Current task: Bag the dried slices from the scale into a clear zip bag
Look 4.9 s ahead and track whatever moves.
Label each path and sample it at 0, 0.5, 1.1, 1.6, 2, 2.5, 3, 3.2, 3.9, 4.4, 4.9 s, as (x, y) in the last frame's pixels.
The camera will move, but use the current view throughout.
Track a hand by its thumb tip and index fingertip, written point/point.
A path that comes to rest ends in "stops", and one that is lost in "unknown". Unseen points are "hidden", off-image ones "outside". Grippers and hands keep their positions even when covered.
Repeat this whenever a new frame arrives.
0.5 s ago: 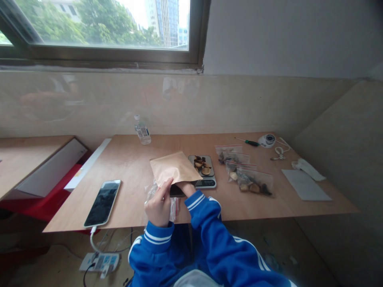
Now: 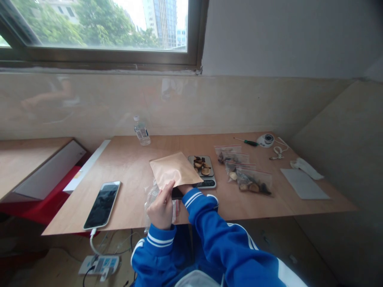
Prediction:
brown paper pouch with red label: (174, 171) (172, 170) (171, 168) (161, 163) (162, 163) (163, 164) stops
dark dried slice: hidden hidden (193, 178) (210, 171) (206, 167) (203, 170) (203, 169) (203, 170) (205, 165) (209, 171) (206, 171)
left hand: (168, 191)/(173, 182) (162, 185)/(165, 177) (156, 171)/(155, 166) (147, 157)/(146, 153) (148, 159)/(147, 155) (149, 160)/(148, 156) (149, 160)/(148, 157) (149, 161)/(148, 157) (149, 161)/(148, 157) (149, 161)/(148, 158) (151, 164)/(150, 161)

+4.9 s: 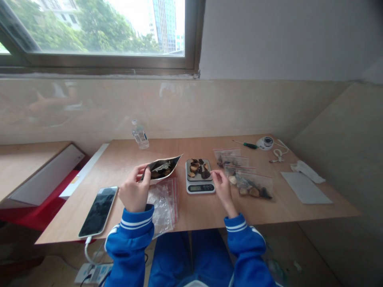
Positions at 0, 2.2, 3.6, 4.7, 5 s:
brown paper pouch with red label: (162, 171) (164, 176) (152, 162) stops
left hand: (149, 169)/(148, 166) (162, 192)/(162, 190) (178, 183)/(183, 180) (172, 206)/(169, 199) (171, 207)/(170, 205)
right hand: (213, 174)/(211, 173) (168, 187)/(163, 190) (211, 187)/(214, 186) (219, 197)/(217, 197) (218, 200)/(215, 198)

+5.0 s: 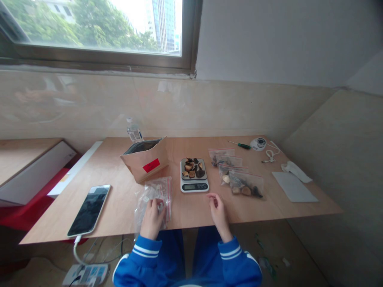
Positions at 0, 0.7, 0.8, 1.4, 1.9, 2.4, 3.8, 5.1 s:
clear zip bag: (156, 199) (165, 193) (166, 192) (172, 193) (177, 193) (178, 196) (172, 195) (174, 195)
left hand: (164, 205)/(163, 204) (169, 207)/(166, 205) (170, 208)/(168, 205) (166, 194)/(164, 186) (174, 187)/(173, 183) (175, 189)/(175, 185) (168, 190)/(168, 197) (169, 189)/(170, 194)
right hand: (211, 198)/(208, 197) (171, 206)/(168, 210) (173, 205)/(172, 211) (202, 181)/(198, 177) (201, 175)/(200, 174) (204, 173)/(207, 173) (185, 174)/(189, 166) (185, 165)/(183, 168)

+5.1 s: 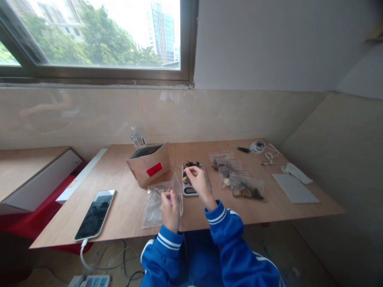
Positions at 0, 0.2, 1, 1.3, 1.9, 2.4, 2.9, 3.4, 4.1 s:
pile of dried slices: (191, 169) (191, 168) (190, 168) (189, 169) (190, 169) (180, 182) (177, 202) (173, 199) (173, 203)
left hand: (172, 192)/(173, 197) (172, 193)/(173, 198) (170, 192)/(170, 198) (167, 193)/(168, 199) (168, 192)/(168, 198) (169, 191)/(170, 196) (168, 193)/(168, 198) (164, 194)/(165, 199) (164, 195)/(165, 199)
right hand: (187, 169)/(185, 171) (177, 176)/(176, 180) (196, 171)/(189, 162) (195, 169)/(190, 164) (197, 165)/(197, 164) (177, 181)/(181, 191) (167, 192)/(166, 176) (202, 178)/(197, 176) (171, 191)/(167, 186)

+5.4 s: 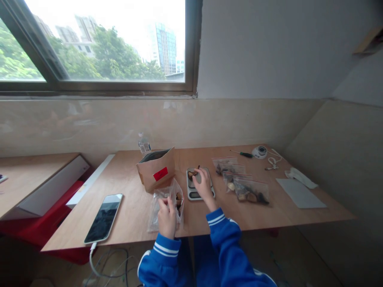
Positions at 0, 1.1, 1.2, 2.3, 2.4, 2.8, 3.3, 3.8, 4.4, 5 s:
clear zip bag: (177, 199) (178, 200) (178, 201) (179, 200) (179, 200) (180, 202) (177, 200) (189, 197) (191, 205) (200, 207)
pile of dried slices: (179, 202) (179, 202) (179, 202) (181, 201) (180, 202) (180, 204) (179, 199) (190, 200) (193, 210) (200, 209)
left hand: (169, 198)/(170, 203) (171, 199)/(171, 204) (171, 199)/(171, 204) (171, 197)/(171, 203) (170, 198)/(170, 203) (172, 199)/(172, 204) (168, 200)/(168, 204) (170, 200)/(168, 197) (173, 194)/(177, 195) (183, 201)/(183, 198)
right hand: (193, 176)/(193, 170) (207, 166)/(205, 165) (208, 165)/(206, 165) (200, 197)/(198, 192) (199, 195)/(197, 193) (188, 181)/(188, 179) (180, 216)/(186, 191) (202, 191)/(195, 191) (210, 191)/(204, 194) (221, 199)/(218, 197)

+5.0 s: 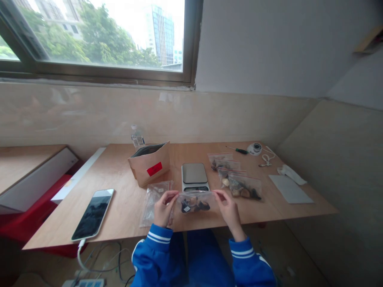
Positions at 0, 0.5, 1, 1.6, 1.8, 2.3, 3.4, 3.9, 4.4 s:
clear zip bag: (194, 203) (195, 196) (188, 200) (188, 201) (188, 202) (188, 202) (186, 204) (189, 206) (192, 209)
pile of dried slices: (194, 205) (195, 198) (188, 201) (186, 204) (186, 206) (187, 206) (186, 206) (188, 209) (192, 212)
left hand: (178, 197)/(178, 193) (177, 194)/(179, 192) (176, 195)/(175, 194) (177, 197)/(179, 197) (178, 199)/(180, 199) (180, 200)/(181, 200) (179, 199)/(179, 202) (185, 200)/(186, 200) (186, 201)/(188, 201)
right hand: (216, 194)/(213, 193) (216, 192)/(214, 192) (189, 197)/(189, 182) (181, 195)/(181, 196) (182, 196)/(182, 198) (185, 197)/(184, 199) (187, 195)/(187, 200) (192, 197)/(190, 204) (197, 197)/(194, 203)

